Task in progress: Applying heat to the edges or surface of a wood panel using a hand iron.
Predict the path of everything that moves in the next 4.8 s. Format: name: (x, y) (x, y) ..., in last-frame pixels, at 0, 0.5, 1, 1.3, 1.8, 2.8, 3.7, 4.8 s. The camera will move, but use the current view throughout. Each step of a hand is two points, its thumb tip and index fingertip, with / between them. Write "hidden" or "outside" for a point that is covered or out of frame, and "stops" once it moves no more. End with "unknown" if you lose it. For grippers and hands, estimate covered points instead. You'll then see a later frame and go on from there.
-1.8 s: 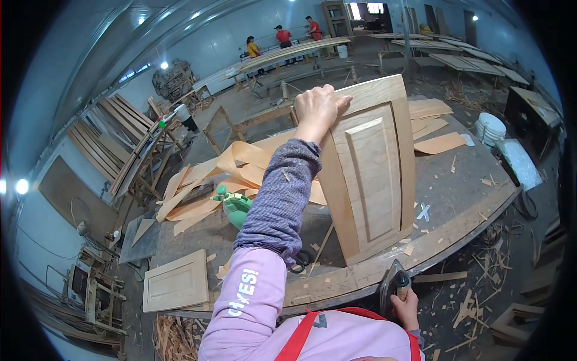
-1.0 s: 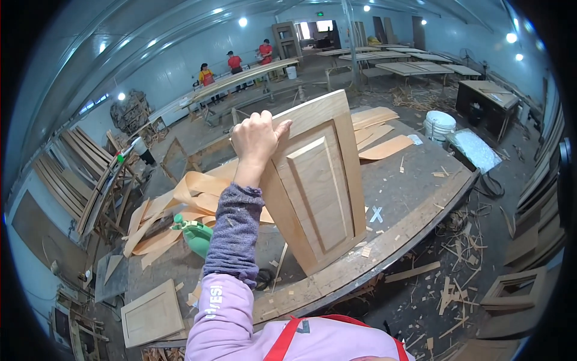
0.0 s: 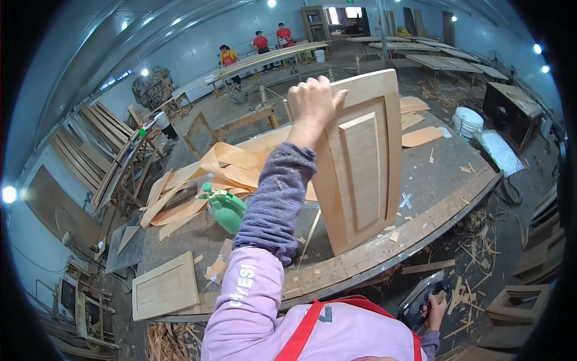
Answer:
wooden cabinet door panel: (359, 167) (348, 165) (347, 161) (347, 151) (362, 128) (344, 154) (341, 150) (338, 154)
dark hand iron: (424, 300) (364, 272) (344, 258) (343, 241) (329, 171) (364, 163) (349, 158) (344, 165)
left hand: (349, 95)/(321, 93) (329, 108)/(309, 90) (316, 108)/(292, 97) (316, 105)/(293, 100) (321, 92)/(304, 96) (323, 92)/(306, 96) (317, 94)/(301, 97) (310, 95)/(294, 99)
right hand: (431, 297)/(433, 298) (367, 274)/(372, 270) (350, 258)/(353, 258) (348, 243)/(352, 244) (337, 170)/(342, 172) (359, 181)/(363, 173) (362, 178)/(363, 165) (356, 182)/(359, 171)

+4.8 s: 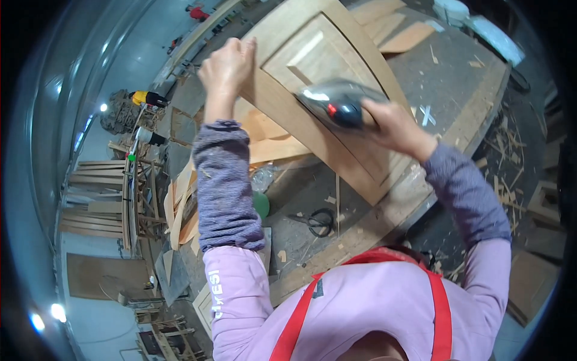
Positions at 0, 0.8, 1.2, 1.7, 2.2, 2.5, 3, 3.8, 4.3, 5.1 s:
wooden cabinet door panel: (329, 95) (323, 111) (324, 111) (328, 107) (326, 106) (326, 107) (326, 101) (330, 95) (330, 92) (327, 90)
dark hand iron: (344, 108) (406, 175) (403, 180) (383, 161) (383, 170) (378, 164) (370, 158) (367, 144) (359, 126) (344, 107)
left hand: (254, 38)/(238, 54) (252, 63)/(234, 71) (251, 63)/(234, 72) (256, 60)/(236, 68) (255, 62)/(235, 72) (256, 62)/(236, 72) (258, 57)/(233, 67) (264, 47)/(235, 59) (265, 45)/(236, 57) (269, 44)/(239, 54)
right hand: (368, 125)/(367, 110) (411, 191)/(411, 182) (408, 201)/(411, 191) (392, 182)/(395, 169) (393, 185)/(396, 173) (389, 182)/(392, 169) (383, 173)/(385, 162) (384, 165)/(385, 150) (380, 150)/(379, 135) (367, 130)/(366, 113)

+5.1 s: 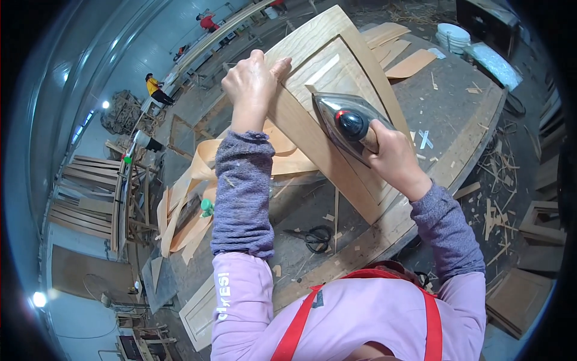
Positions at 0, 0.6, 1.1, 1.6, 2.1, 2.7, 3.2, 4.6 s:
wooden cabinet door panel: (338, 110) (339, 109) (340, 113) (343, 113) (345, 111) (351, 107) (352, 107) (371, 116)
dark hand iron: (353, 126) (351, 118) (359, 126) (378, 185) (358, 123) (374, 142) (386, 183) hidden
left hand: (290, 62)/(260, 67) (291, 60)/(260, 65) (291, 62)/(261, 67) (288, 61)/(257, 69) (291, 60)/(259, 69) (294, 56)/(262, 65) (297, 54)/(261, 65) (295, 34)/(275, 55)
right hand: (373, 148)/(373, 133) (374, 143)/(373, 128) (379, 148)/(380, 135) (388, 195)/(389, 185) (375, 133)/(373, 116) (386, 142)/(388, 139) (400, 179)/(403, 183) (470, 259)/(475, 254)

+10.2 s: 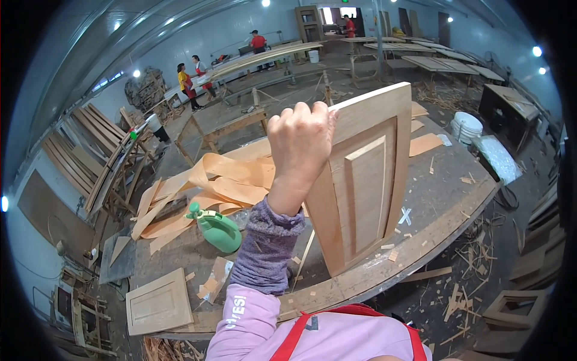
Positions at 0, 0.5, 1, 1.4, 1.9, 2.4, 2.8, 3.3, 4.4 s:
wooden cabinet door panel: (362, 188) (365, 186) (392, 187) (375, 188) (353, 185) (344, 181) (338, 178) stops
dark hand iron: hidden hidden hidden hidden (427, 284) (363, 227) (351, 195) (346, 186) (344, 186)
left hand: (337, 114)/(318, 119) (339, 118)/(320, 120) (383, 156)/(361, 133) (355, 130)/(335, 124) (318, 111)/(300, 113) (313, 109)/(294, 112) (309, 108)/(291, 112) stops

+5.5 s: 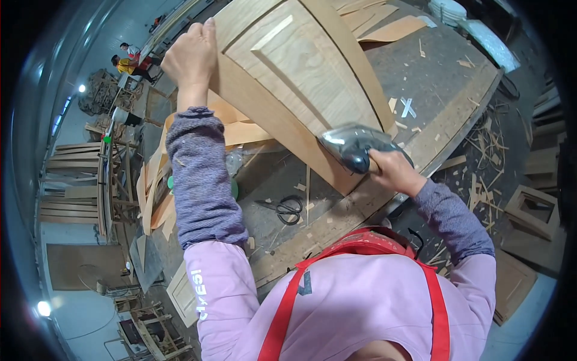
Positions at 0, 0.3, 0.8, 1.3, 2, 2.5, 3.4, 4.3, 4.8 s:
wooden cabinet door panel: (305, 83) (300, 91) (303, 87) (312, 90) (332, 75) (320, 86) (307, 96) (310, 90) (313, 85)
dark hand iron: (359, 150) (379, 180) (325, 172) (371, 189) (392, 199) (396, 187) (377, 173) (375, 169) (381, 164)
left hand: (211, 20)/(199, 37) (207, 29)/(198, 42) (213, 23)/(201, 38) (214, 12)/(196, 34) outside outside (227, 12)/(198, 31) (232, 4)/(201, 24) outside/(203, 22)
right hand: (374, 171)/(373, 159) (384, 197)/(386, 187) (341, 195)/(345, 183) (377, 209)/(383, 200) (394, 217)/(401, 210) (401, 209)/(406, 199) (384, 197)/(390, 186) (386, 193)/(391, 179) (390, 191)/(393, 176)

